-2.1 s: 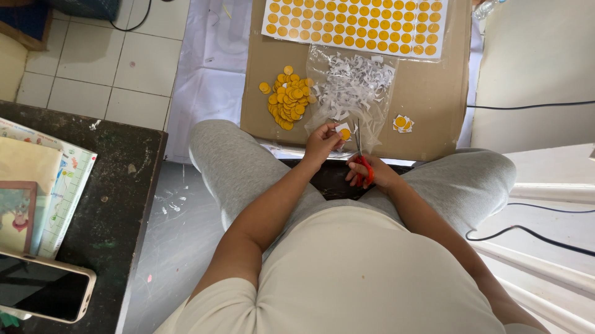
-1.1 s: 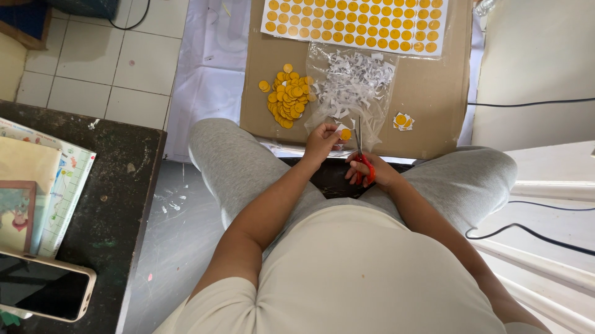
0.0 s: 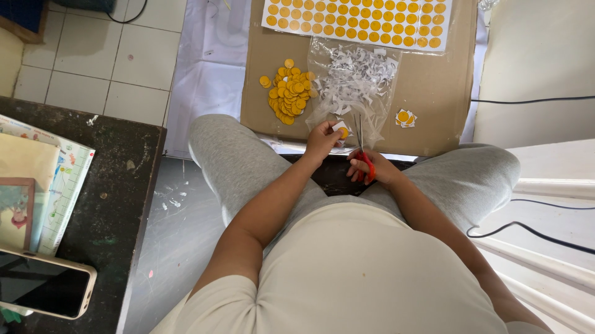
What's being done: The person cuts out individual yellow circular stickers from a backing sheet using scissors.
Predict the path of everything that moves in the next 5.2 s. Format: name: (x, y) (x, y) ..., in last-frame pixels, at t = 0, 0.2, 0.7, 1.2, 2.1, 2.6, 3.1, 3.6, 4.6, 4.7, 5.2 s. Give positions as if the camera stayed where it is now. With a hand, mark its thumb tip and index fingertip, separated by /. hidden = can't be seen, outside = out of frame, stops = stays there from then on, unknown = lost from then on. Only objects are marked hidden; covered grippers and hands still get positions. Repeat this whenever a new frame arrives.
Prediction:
yellow circle sticker on white backing: (342, 131) (342, 130) (342, 124) (347, 128) (342, 126) (353, 136) stops

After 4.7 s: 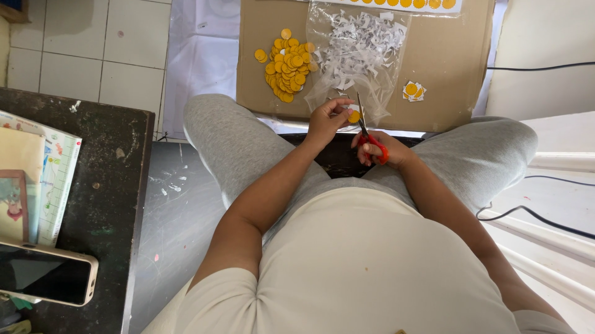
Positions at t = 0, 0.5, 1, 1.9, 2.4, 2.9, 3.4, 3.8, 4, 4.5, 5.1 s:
left hand: (350, 110)/(350, 100) (351, 111)/(351, 101) (358, 119)/(349, 104) (351, 111)/(351, 100) stops

